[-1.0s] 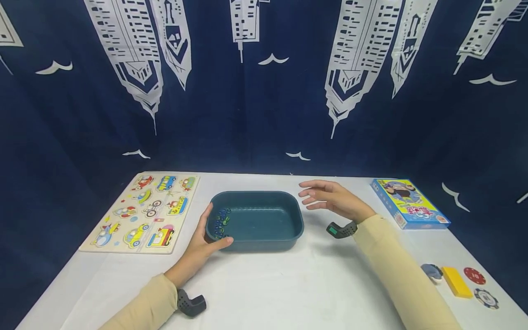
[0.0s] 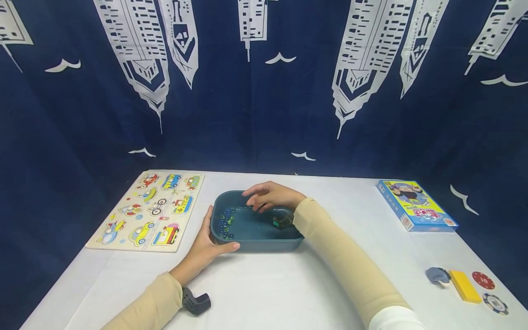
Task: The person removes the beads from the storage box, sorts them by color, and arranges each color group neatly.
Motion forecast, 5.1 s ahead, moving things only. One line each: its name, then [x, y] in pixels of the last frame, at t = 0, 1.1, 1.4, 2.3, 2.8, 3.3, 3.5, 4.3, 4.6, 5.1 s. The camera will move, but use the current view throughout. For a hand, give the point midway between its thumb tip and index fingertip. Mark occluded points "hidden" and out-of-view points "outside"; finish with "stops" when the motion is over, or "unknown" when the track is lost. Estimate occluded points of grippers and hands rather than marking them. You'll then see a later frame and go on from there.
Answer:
dark blue glass bead: hidden [239, 216] [244, 214] [310, 190] [313, 208] stops
right hand: [253, 199] [246, 217] [251, 215] [317, 188] [321, 210] [323, 210] [322, 204] [281, 197] [271, 205] [269, 215]

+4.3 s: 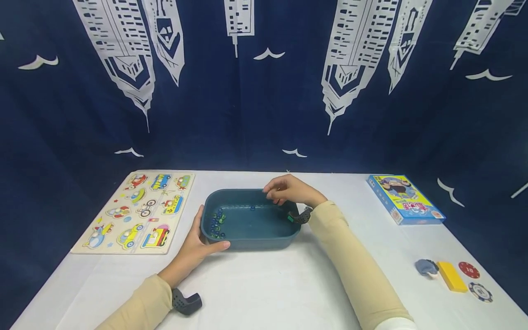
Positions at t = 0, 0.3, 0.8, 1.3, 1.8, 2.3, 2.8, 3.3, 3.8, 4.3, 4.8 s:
blue glass bead: [252, 207] [252, 209] [251, 210] [252, 212] [277, 193] [311, 194] [314, 205] stops
right hand: [272, 195] [262, 203] [261, 213] [262, 213] [283, 195] [316, 196] [321, 207] [321, 209] [321, 206] [307, 190] [254, 202]

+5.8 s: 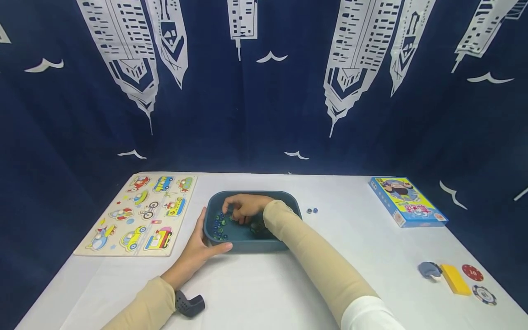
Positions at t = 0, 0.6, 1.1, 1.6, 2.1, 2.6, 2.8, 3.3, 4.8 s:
green glass bead: [224, 220] [236, 215] [263, 199] [301, 202] [314, 215] [311, 220] stops
right hand: [235, 218] [246, 217] [267, 199] [308, 204] [320, 216] [318, 223] [318, 221] [320, 211] [284, 195]

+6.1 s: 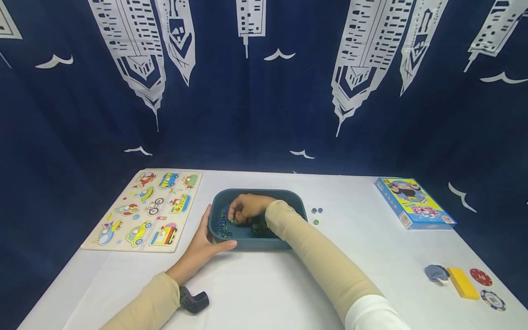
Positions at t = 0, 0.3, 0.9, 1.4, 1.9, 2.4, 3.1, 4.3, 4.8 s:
green glass bead: [232, 221] [235, 220] [261, 199] [305, 200] [322, 215] [323, 221] stops
right hand: [240, 223] [242, 220] [269, 203] [311, 202] [328, 217] [330, 223] [319, 197] [235, 210] [241, 216]

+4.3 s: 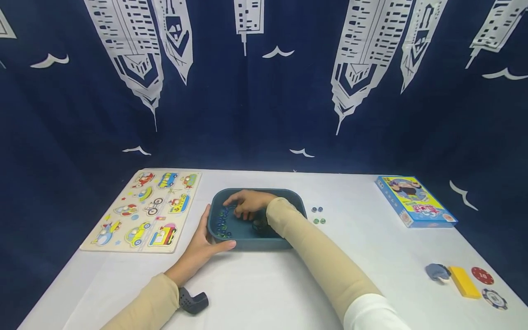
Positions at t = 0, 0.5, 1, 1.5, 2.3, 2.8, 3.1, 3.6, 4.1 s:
blue glass bead: [227, 208] [234, 214] [240, 208] [273, 192] [327, 198] [328, 208] stops
right hand: [234, 209] [241, 215] [248, 208] [278, 194] [333, 201] [335, 210] [334, 209] [327, 190] [277, 193]

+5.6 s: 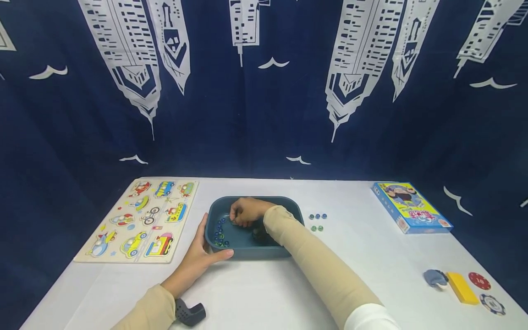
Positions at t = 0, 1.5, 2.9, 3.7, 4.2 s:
green glass bead: [233, 221] [325, 218] hidden hidden [328, 227]
blue glass bead: hidden [252, 216] [252, 216] [252, 216] [262, 223]
right hand: [240, 223] [331, 219] [311, 203] [260, 212] [263, 223]

